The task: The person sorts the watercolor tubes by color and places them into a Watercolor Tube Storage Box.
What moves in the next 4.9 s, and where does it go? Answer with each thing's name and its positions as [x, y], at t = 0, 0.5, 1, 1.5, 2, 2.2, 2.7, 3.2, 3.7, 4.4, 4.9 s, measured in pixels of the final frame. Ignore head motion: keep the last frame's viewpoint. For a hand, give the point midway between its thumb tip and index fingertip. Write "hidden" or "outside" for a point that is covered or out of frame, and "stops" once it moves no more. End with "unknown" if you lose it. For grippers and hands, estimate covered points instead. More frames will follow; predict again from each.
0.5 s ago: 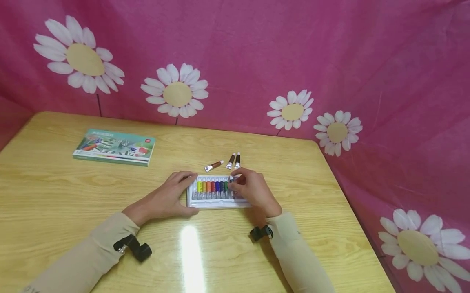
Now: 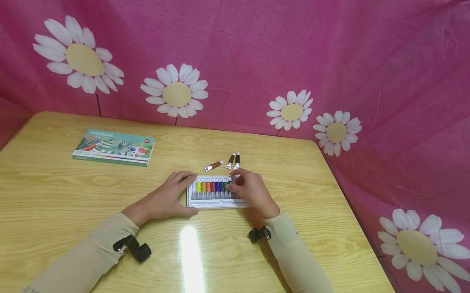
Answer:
right hand: [231, 180] [232, 181] [233, 181] [233, 180] [232, 182] [232, 182] [233, 182] [235, 183] [236, 178] [215, 168] [212, 168]

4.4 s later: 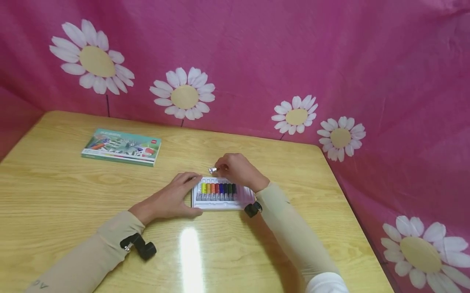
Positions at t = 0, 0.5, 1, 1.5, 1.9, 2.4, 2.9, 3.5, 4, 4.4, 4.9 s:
reddish-brown watercolor tube: [218, 168] [218, 168] [218, 170] [216, 170] [217, 168] [219, 166] [221, 165] [222, 162] [232, 166] [234, 172] [238, 181]
right hand: [220, 170] [216, 170] [217, 172] [216, 170] [214, 168] [220, 168] [222, 167] [220, 162] [231, 165] [236, 171] [239, 178]

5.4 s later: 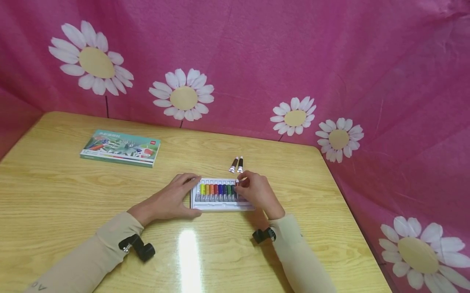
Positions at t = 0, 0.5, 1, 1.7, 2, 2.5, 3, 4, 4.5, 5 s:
right hand: [239, 183] [238, 185] [238, 186] [238, 186] [238, 186] [240, 184] [242, 184] [239, 168] [239, 160] [238, 161]

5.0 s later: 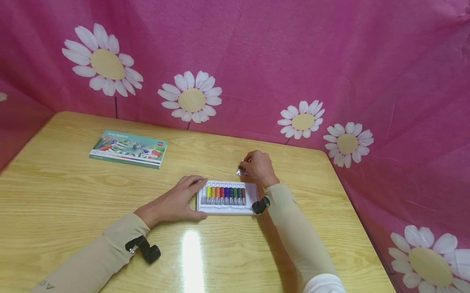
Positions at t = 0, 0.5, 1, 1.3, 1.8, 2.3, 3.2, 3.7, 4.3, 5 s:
dark brown watercolor tube: [241, 168] [240, 168] [239, 167] [238, 166] [236, 166] [239, 168] [245, 184] [247, 189] [248, 193] [247, 195]
right hand: [244, 164] [243, 161] [237, 164] [237, 166] [236, 166] [239, 164] [247, 176] [247, 185] [248, 188] [250, 190]

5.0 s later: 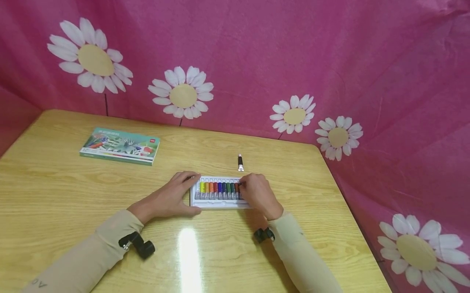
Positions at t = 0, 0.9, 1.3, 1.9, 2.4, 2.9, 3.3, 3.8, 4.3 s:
right hand: [243, 185] [245, 189] [247, 185] [249, 174] [247, 167] [245, 160] [243, 158] [241, 159] [241, 162]

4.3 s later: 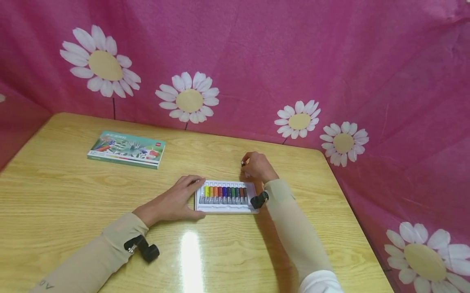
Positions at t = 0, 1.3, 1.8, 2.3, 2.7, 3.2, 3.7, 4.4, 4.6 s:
black watercolor tube: [244, 166] [244, 172] [242, 171] [240, 170] [243, 169] [247, 174] [249, 181] [249, 188] [249, 191]
right hand: [245, 166] [244, 172] [242, 170] [240, 170] [242, 166] [246, 171] [248, 178] [250, 184] [249, 185]

